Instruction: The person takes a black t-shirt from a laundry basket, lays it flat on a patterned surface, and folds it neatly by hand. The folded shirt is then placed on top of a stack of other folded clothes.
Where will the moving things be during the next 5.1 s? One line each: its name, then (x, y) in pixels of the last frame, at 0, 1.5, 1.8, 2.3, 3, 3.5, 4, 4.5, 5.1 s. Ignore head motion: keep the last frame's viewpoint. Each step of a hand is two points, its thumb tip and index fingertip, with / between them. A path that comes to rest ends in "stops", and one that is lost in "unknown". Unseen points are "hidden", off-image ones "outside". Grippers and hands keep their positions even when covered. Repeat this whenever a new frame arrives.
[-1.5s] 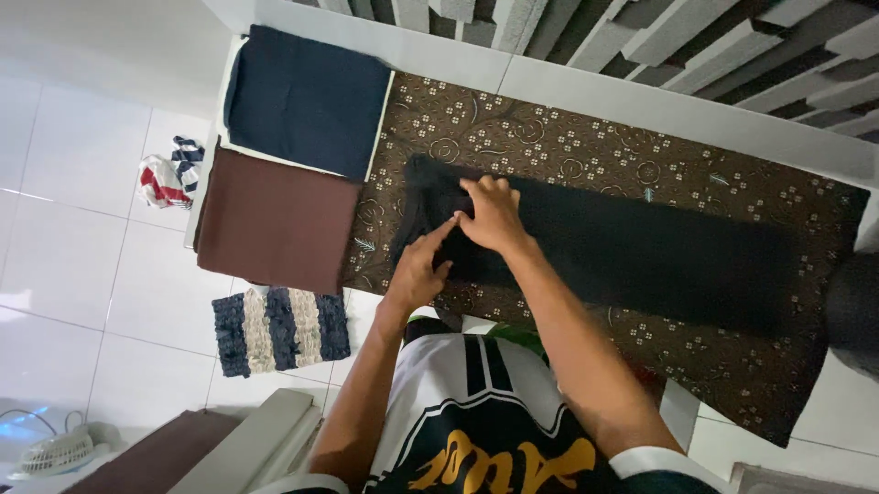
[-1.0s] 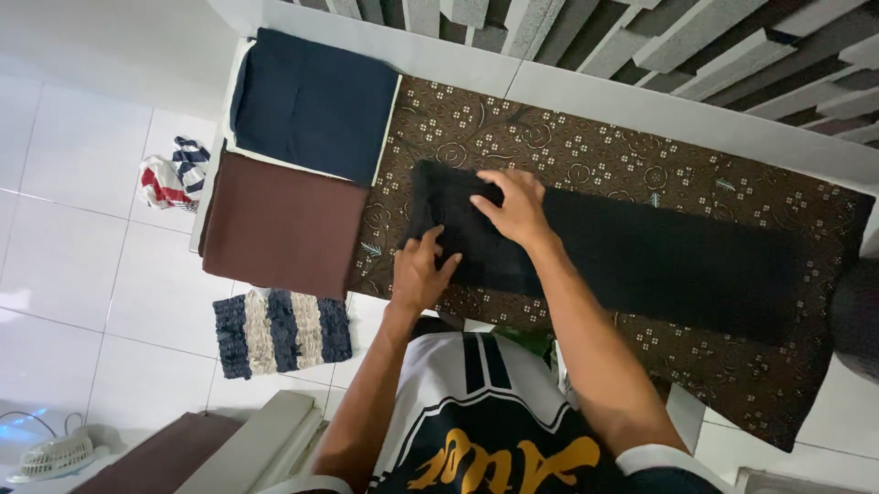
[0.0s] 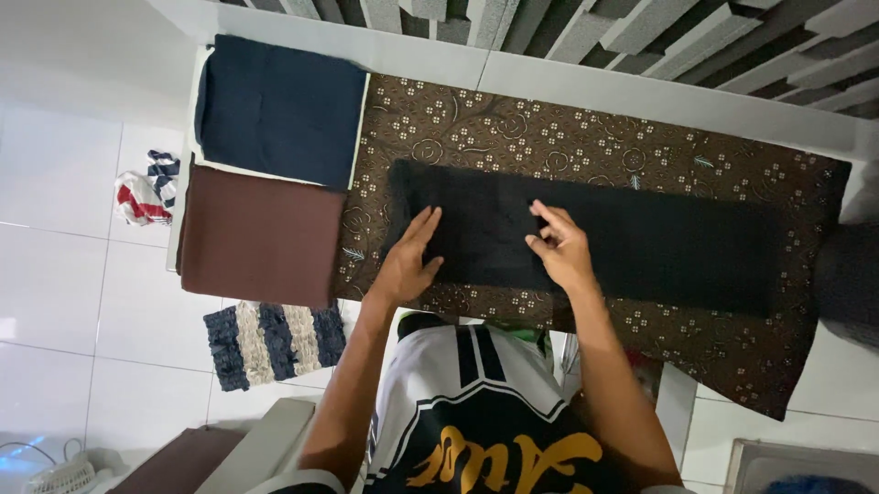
left hand: (440, 255)/(441, 203) (463, 226)/(446, 178) (449, 251)/(442, 187) (477, 235)/(480, 201) (398, 176)/(394, 156) (472, 212)/(462, 176) (434, 192)/(412, 149) (504, 224)/(493, 186) (593, 243)/(587, 209)
right hand: (530, 239)/(535, 203) (521, 240)/(527, 198) (524, 241)/(527, 201) (487, 229)/(480, 200) (533, 236)/(551, 207) (481, 217)/(482, 184) (556, 224)/(580, 197) (589, 258)/(619, 231) (595, 279)/(592, 253)

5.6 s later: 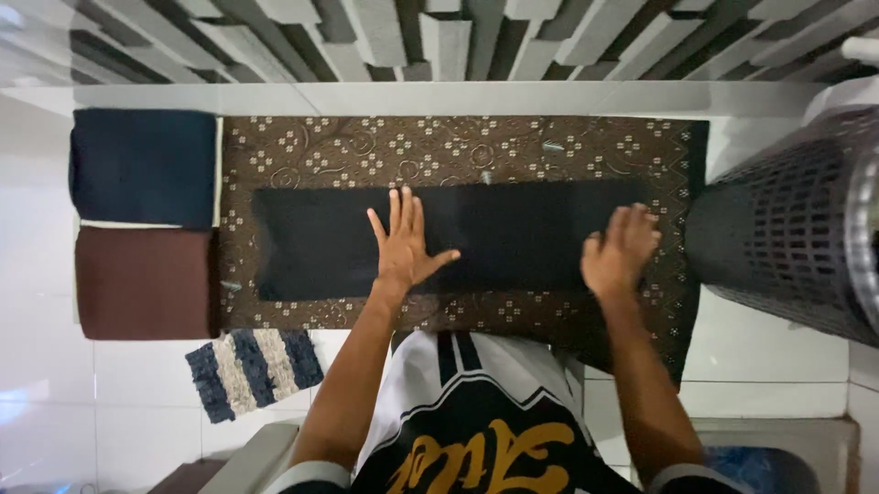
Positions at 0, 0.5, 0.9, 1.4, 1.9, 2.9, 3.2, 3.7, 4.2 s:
left hand: (457, 257)/(426, 201) (455, 263)/(468, 229) (467, 252)/(467, 218) (481, 240)/(474, 210) (512, 231)/(495, 193) (517, 229)/(497, 189) (509, 231)/(492, 191) (503, 276)/(501, 234) (518, 227)/(522, 211)
right hand: (593, 240)/(620, 211) (621, 256)/(616, 236) (626, 245)/(619, 234) (632, 245)/(629, 227) (583, 189)/(603, 162) (559, 185)/(581, 158) (549, 205)/(553, 178) (623, 225)/(655, 212) (624, 222)/(635, 217)

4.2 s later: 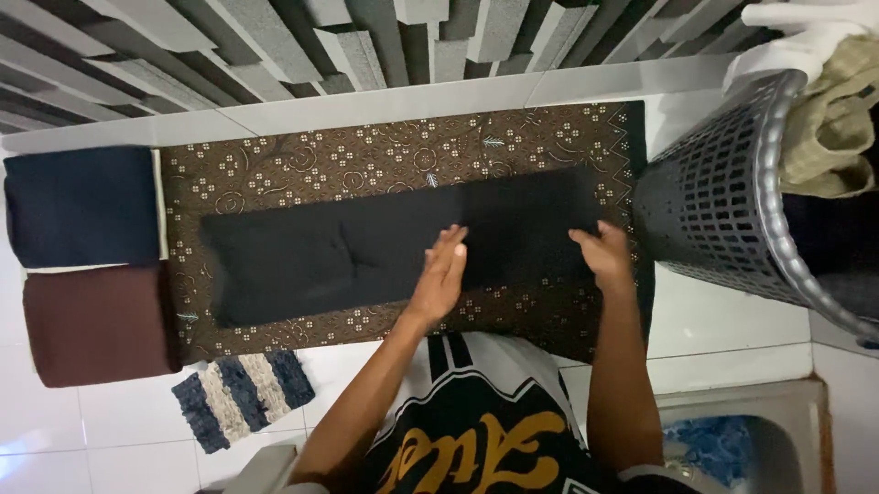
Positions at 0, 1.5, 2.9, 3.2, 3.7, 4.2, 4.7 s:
black garment: (408, 247) (362, 250) stops
left hand: (461, 246)/(466, 230) (401, 250)/(379, 209) (444, 250)/(426, 217) (444, 244)/(415, 213) (414, 249)/(391, 212) (449, 257)/(439, 223) (448, 253)/(434, 219)
right hand: (574, 232)/(586, 226) (450, 238)/(462, 203) (463, 227)/(472, 193) (488, 202)/(499, 175) (511, 234)/(519, 207) (479, 244)/(475, 217) (485, 296)/(478, 287)

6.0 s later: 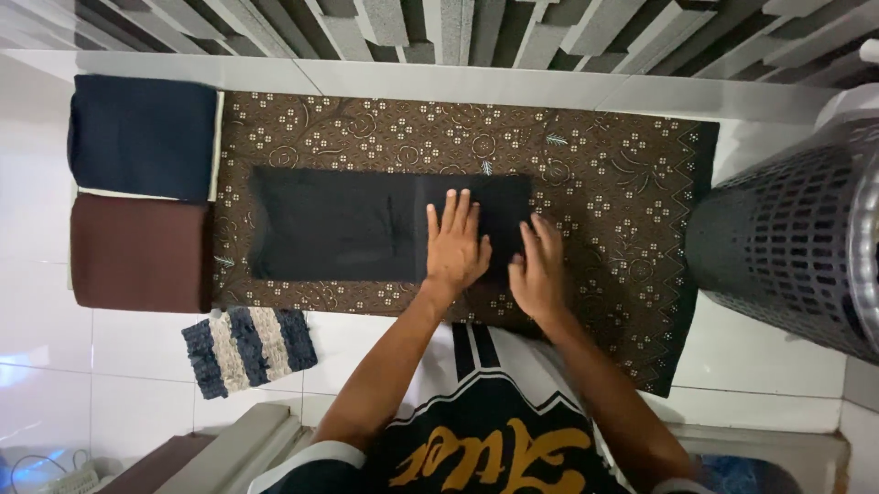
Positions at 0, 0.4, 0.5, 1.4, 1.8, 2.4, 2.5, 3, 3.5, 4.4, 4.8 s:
black garment: (391, 228) (391, 228) (391, 228) (391, 228) (390, 229) (384, 226) (377, 231) (354, 222) (355, 224) (409, 232) (406, 229)
left hand: (488, 239)/(480, 204) (435, 206)/(410, 173) (439, 206)/(414, 172) (448, 258)/(433, 221) (484, 268)/(477, 236) (453, 219)/(445, 194) (437, 213)/(433, 188) (379, 221)/(401, 206) (380, 217)/(407, 207) (464, 238)/(431, 217) (467, 223)/(451, 213)
right hand: (520, 258)/(519, 223) (505, 247)/(528, 211) (514, 237)/(540, 207) (520, 238)/(532, 219) (506, 233)/(515, 242) (466, 236)/(482, 242) (432, 234)/(447, 242) (375, 241)/(381, 209) (412, 223)/(418, 197) (562, 218)/(553, 205) (518, 228)/(532, 203)

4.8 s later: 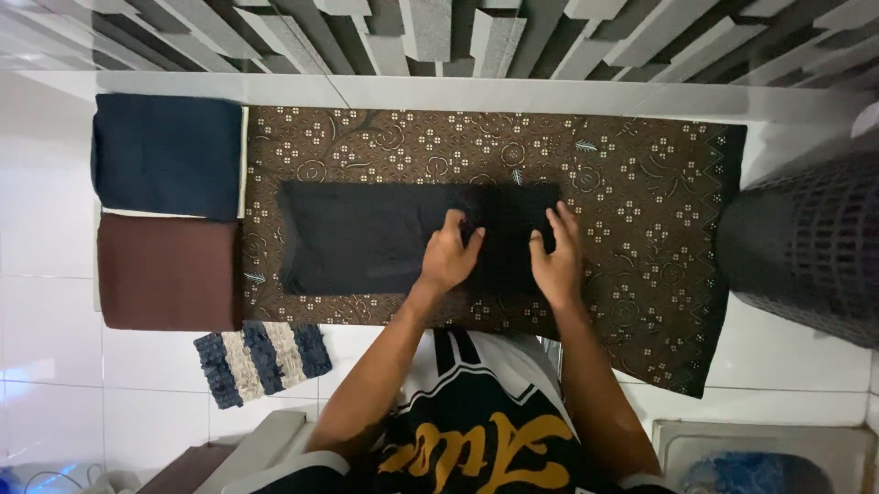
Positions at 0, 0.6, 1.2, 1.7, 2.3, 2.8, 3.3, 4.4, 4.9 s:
black garment: (422, 239) (412, 238) (414, 236) (414, 236) (414, 236) (414, 236) (414, 236) (414, 236) (400, 237)
left hand: (483, 231)/(466, 221) (438, 241)/(420, 220) (434, 237)/(412, 198) (463, 235)/(448, 196) (477, 253)/(465, 213) (473, 257)/(470, 221) (474, 261)/(471, 224) (470, 256)/(466, 218) (468, 257)/(465, 219)
right hand: (535, 235)/(548, 209) (503, 238)/(524, 206) (499, 233)/(509, 197) (503, 227)/(516, 193) (493, 257)/(494, 226) (521, 287)/(526, 260) (526, 281)/(519, 267) (519, 192)/(516, 184) (515, 192)/(514, 185)

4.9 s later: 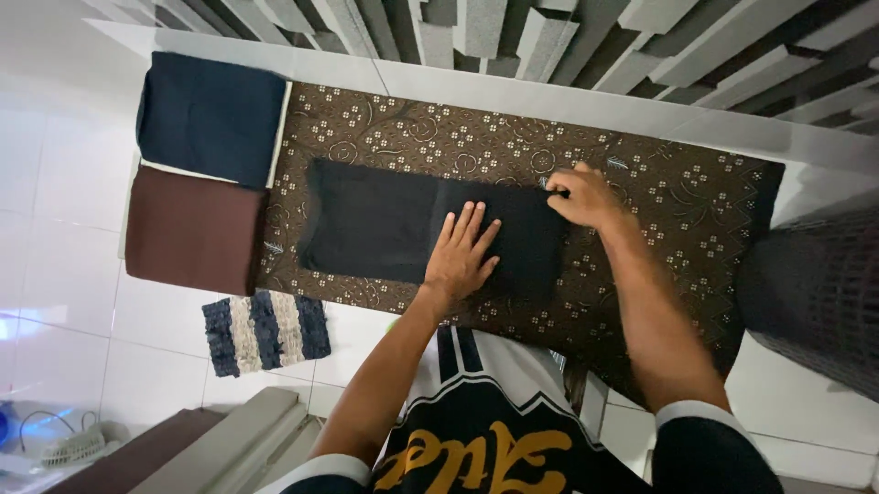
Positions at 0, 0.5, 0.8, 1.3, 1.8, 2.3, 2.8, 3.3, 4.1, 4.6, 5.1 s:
black garment: (433, 231) (442, 235) (442, 235) (442, 235) (442, 235) (437, 242) (398, 231) (356, 222) (348, 204) (362, 214) (362, 214)
left hand: (497, 259)/(500, 221) (486, 239)/(477, 203) (486, 233)/(470, 195) (502, 268)/(487, 224) (530, 269)/(525, 233) (524, 269)/(524, 233) (463, 217)/(466, 185) (372, 198)/(378, 197) (301, 184)/(286, 151) (357, 213)/(341, 173) (363, 210)/(348, 176)
right hand: (553, 201)/(553, 193) (524, 234)/(533, 204) (575, 208)/(600, 187) (569, 245)/(589, 224) (556, 238)/(569, 249) (557, 245)/(562, 260) (464, 226)/(479, 234) (404, 225)/(415, 196) (380, 211)/(396, 180) (387, 218)/(394, 175) (386, 213)/(393, 183)

